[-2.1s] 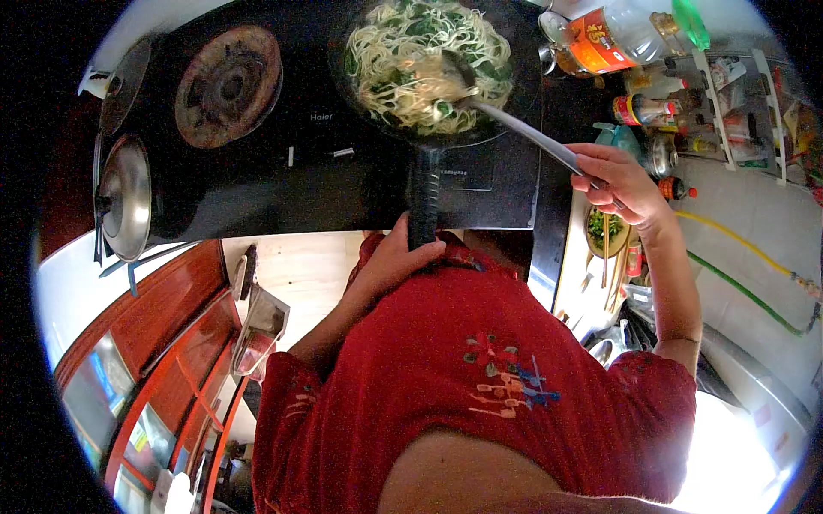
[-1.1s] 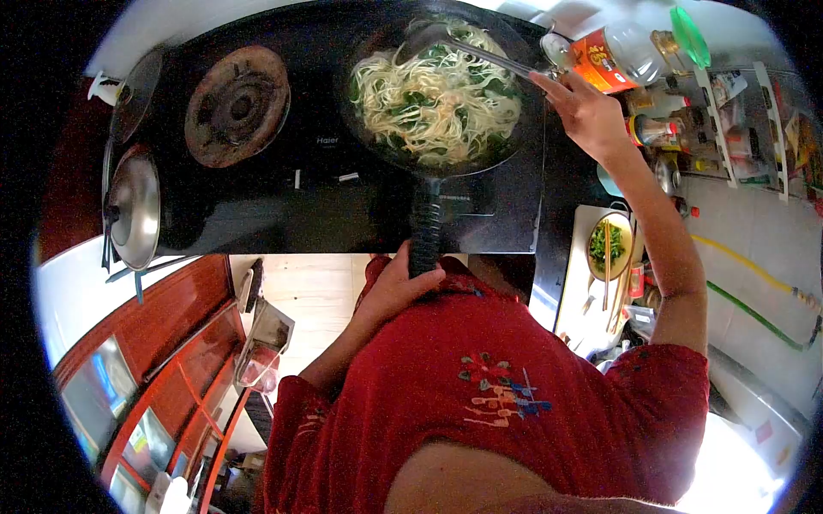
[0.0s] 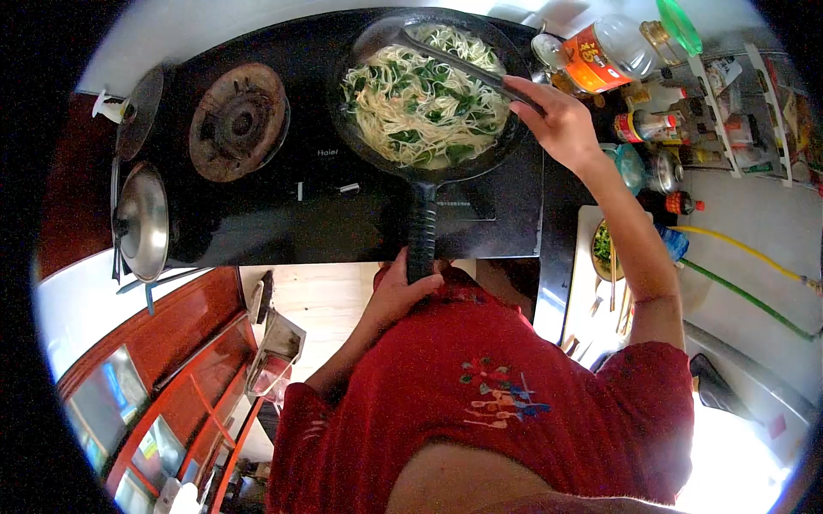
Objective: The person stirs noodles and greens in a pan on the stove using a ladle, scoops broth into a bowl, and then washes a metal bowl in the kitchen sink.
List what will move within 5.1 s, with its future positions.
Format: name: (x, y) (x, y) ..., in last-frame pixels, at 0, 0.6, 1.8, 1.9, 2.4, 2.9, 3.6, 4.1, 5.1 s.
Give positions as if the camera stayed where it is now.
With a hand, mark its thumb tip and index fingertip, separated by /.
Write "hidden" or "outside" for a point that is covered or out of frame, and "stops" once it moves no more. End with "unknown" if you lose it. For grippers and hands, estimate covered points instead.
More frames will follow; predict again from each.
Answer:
long metal ladle: (455, 64) (512, 111) (521, 106) (519, 142) (516, 142) (494, 60) (515, 161) (518, 118) (487, 141)
right hand: (519, 106)/(513, 79) (561, 167)/(552, 159) (556, 162)/(552, 157) (551, 176)/(538, 178) (565, 188)/(549, 181) (563, 116)/(560, 94) (567, 185)/(553, 196) (587, 165)/(582, 144) (560, 203)/(549, 180)

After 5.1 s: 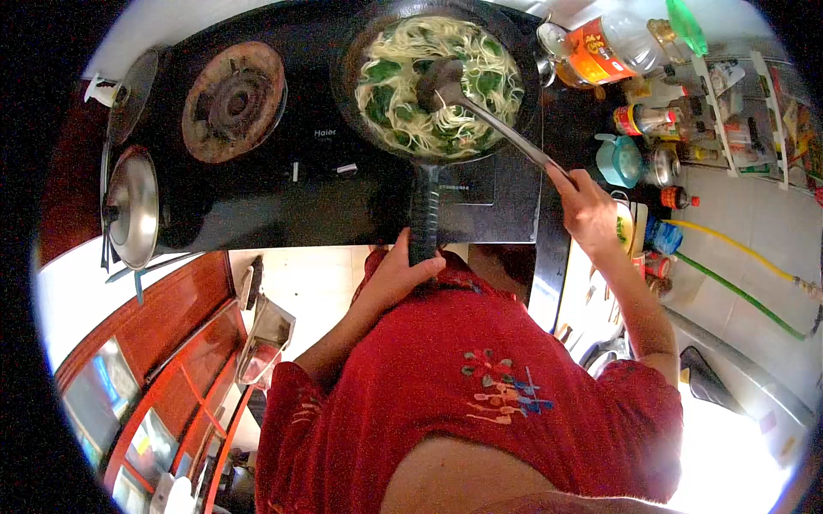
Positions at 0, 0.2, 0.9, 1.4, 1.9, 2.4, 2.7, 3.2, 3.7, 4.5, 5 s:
long metal ladle: (494, 123) (498, 132) (499, 109) (462, 89) (488, 143) (527, 100) (496, 135) (499, 105) (476, 45) (523, 121) (562, 76)
left hand: (441, 262)/(423, 236) (443, 261)/(428, 235) (446, 263)/(433, 238) (448, 264)/(435, 238) (446, 263)/(432, 236) (448, 263)/(433, 239) (447, 264)/(434, 240) (447, 264)/(433, 240) (446, 265)/(433, 240) (452, 266)/(436, 236) (444, 252)/(440, 245)
right hand: (565, 189)/(555, 165) (562, 206)/(556, 181) (560, 170)/(558, 140) (529, 163)/(528, 134) (567, 195)/(562, 166) (618, 161)/(611, 130) (580, 175)/(570, 146) (594, 144)/(584, 113) (550, 84)/(544, 61) (585, 181)/(560, 188) (601, 127)/(591, 124)

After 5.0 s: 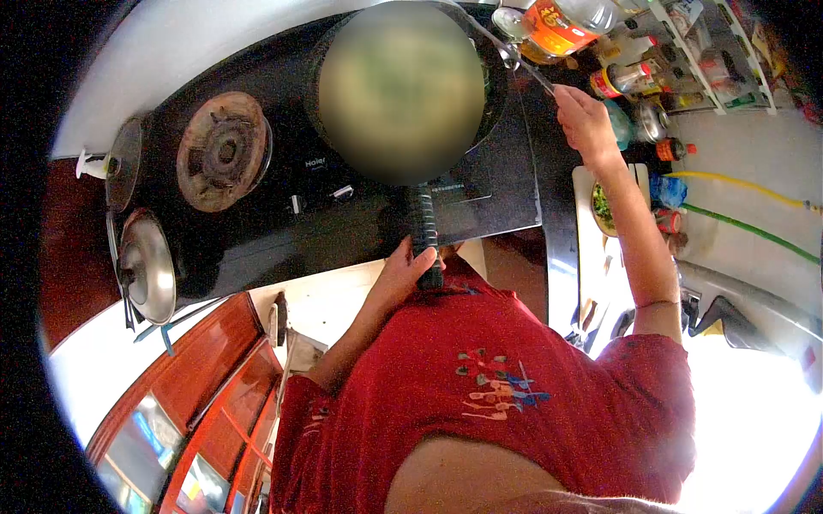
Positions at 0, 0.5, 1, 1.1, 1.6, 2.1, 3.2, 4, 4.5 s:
long metal ladle: (507, 51) (524, 159) (521, 151) (511, 165) (456, 153) (484, 136) (443, 114) (446, 147) (468, 117)
left hand: (434, 247)/(433, 243) (444, 260)/(446, 252) (427, 281)/(428, 261) (424, 280)/(428, 261) (414, 282)/(418, 265) (420, 281)/(424, 257) (419, 281)/(423, 263) (419, 284)/(423, 271) (409, 281)/(412, 269)
right hand: (557, 91)/(549, 90) (572, 221)/(550, 227) (564, 213)/(558, 228) (550, 236)/(539, 247) (516, 196)/(474, 200) (513, 190)/(495, 198) (483, 181)/(495, 156) (519, 201)/(502, 179) (538, 172)/(518, 168)

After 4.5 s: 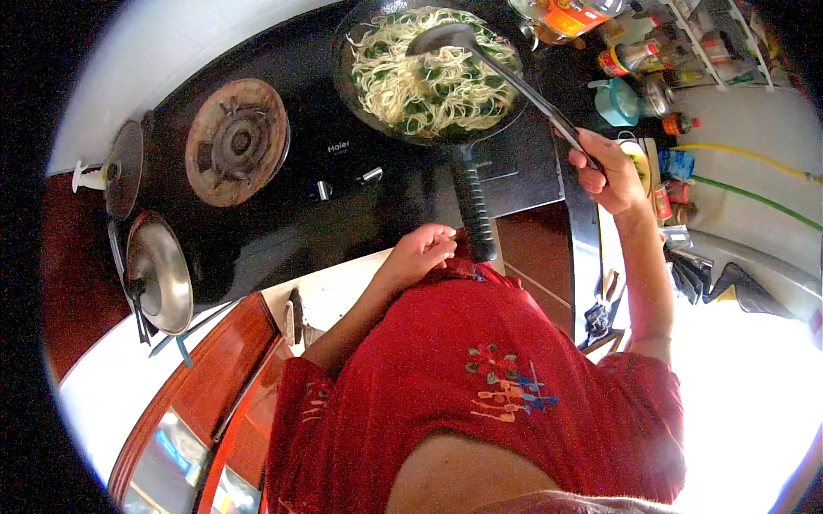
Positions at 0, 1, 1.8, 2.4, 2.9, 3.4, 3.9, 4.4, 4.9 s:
long metal ladle: (512, 80) (476, 37) (502, 90) (444, 92) (493, 48) (509, 120) (518, 141) (515, 154) (515, 154)
pair of wooden chopsticks: (634, 190) (634, 190) (634, 190) (634, 190) (634, 190) (634, 190) (634, 190) (634, 190) (652, 195)
left hand: (453, 246)/(452, 234) (443, 255)/(442, 245) (451, 248)/(451, 242) (453, 253)/(453, 245) (462, 251)/(458, 244) (460, 254)/(462, 249) (466, 251)/(470, 245) (530, 248)/(527, 246) (622, 201)/(599, 179)
right hand: (583, 133)/(561, 130) (493, 94)/(493, 105) (560, 156)/(568, 136) (503, 144)/(511, 123) (522, 98)/(535, 91) (552, 191)/(564, 172) (546, 192)/(558, 173) (624, 225)/(616, 225) (659, 218)/(658, 215)

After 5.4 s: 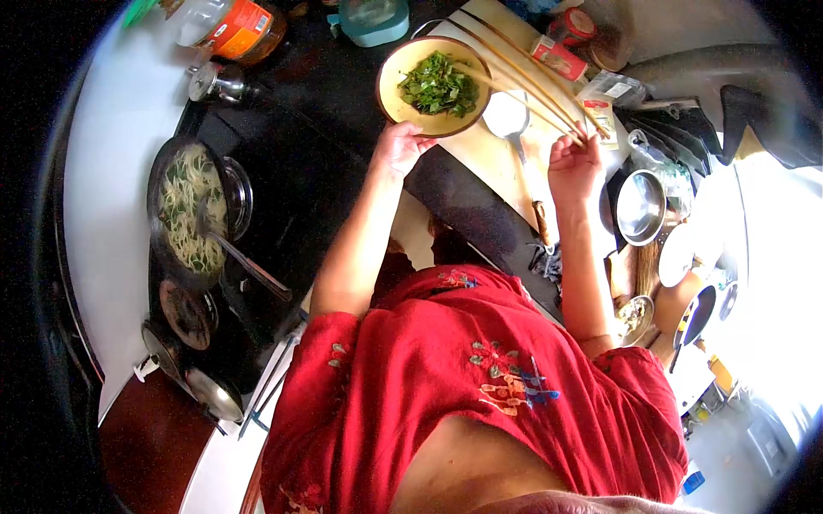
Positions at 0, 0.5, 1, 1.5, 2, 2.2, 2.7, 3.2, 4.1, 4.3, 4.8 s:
long metal ladle: (239, 258) (239, 258) (239, 258) (239, 258) (210, 231) (176, 223) (161, 206) (183, 211) (198, 198) (190, 202) (170, 212)
yellow bowl with brown rim: (433, 86) (315, 141) (157, 348) (164, 359) (166, 356) (167, 354) (169, 352) (171, 349) (162, 336) (160, 335) (148, 312)
pair of wooden chopsticks: (534, 104) (549, 44) (214, 141) (149, 284) (233, 251) (167, 234) hidden hidden (251, 230) (235, 243) (207, 281)
chopped green herbs: (437, 85) (335, 129) (161, 343) (167, 356) (167, 347) (168, 346) (170, 344) (172, 340) (163, 328) (162, 326) (151, 310)
left hand: (416, 126)/(426, 113) (290, 221)/(305, 175) (176, 382)/(163, 349) (183, 382)/(173, 362) (185, 380)/(176, 360) (186, 377)/(177, 357) (188, 375)/(180, 357) (187, 374)/(183, 353) (181, 367)/(174, 345) (179, 365)/(173, 344) (157, 331)/(150, 313)
right hand: (601, 136)/(578, 123) (576, 99)/(568, 92) (310, 126)/(264, 146) (181, 290)/(170, 283) (242, 257)/(235, 248) (185, 237)/(183, 231) (159, 225)/(169, 205) (180, 231)/(189, 208) (201, 198)/(216, 200) (194, 201)/(209, 206) (160, 212)/(181, 220)

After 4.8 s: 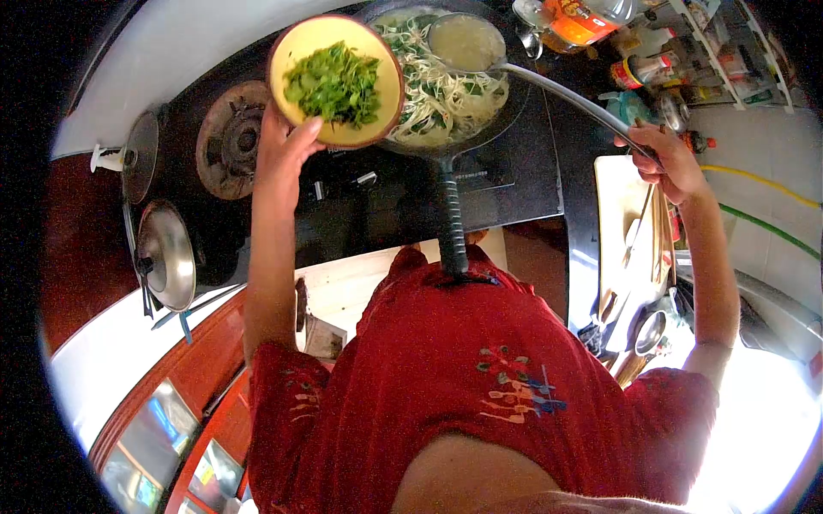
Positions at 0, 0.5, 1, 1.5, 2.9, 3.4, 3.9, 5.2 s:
long metal ladle: (543, 82) (551, 104) (571, 96) (531, 98) (601, 74) (566, 94) (551, 106) (566, 98)
yellow bowl with brown rim: (336, 81) (410, 24) (402, 34) (423, 78) (431, 76) (429, 69) (431, 68) (440, 89)
pair of wooden chopsticks: (647, 218) (657, 237) (685, 244) (686, 240) hidden hidden (697, 262) hidden
chopped green herbs: (334, 85) (425, 70) hidden hidden hidden hidden hidden hidden
left hand: (317, 116)/(298, 86) (393, 70)/outside (376, 50)/(363, 42) (339, 75)/(372, 58) (344, 71)/(380, 51) (337, 79)/(369, 53) (343, 80)/(375, 55) (343, 96)/(393, 74)
right hand: (636, 126)/(622, 144) (636, 149)/(623, 165) (666, 147)/(650, 165) (645, 145)/(640, 168) (708, 185)/(702, 176) (678, 182)/(667, 167) (690, 163)/(662, 161) (686, 173)/(673, 140)

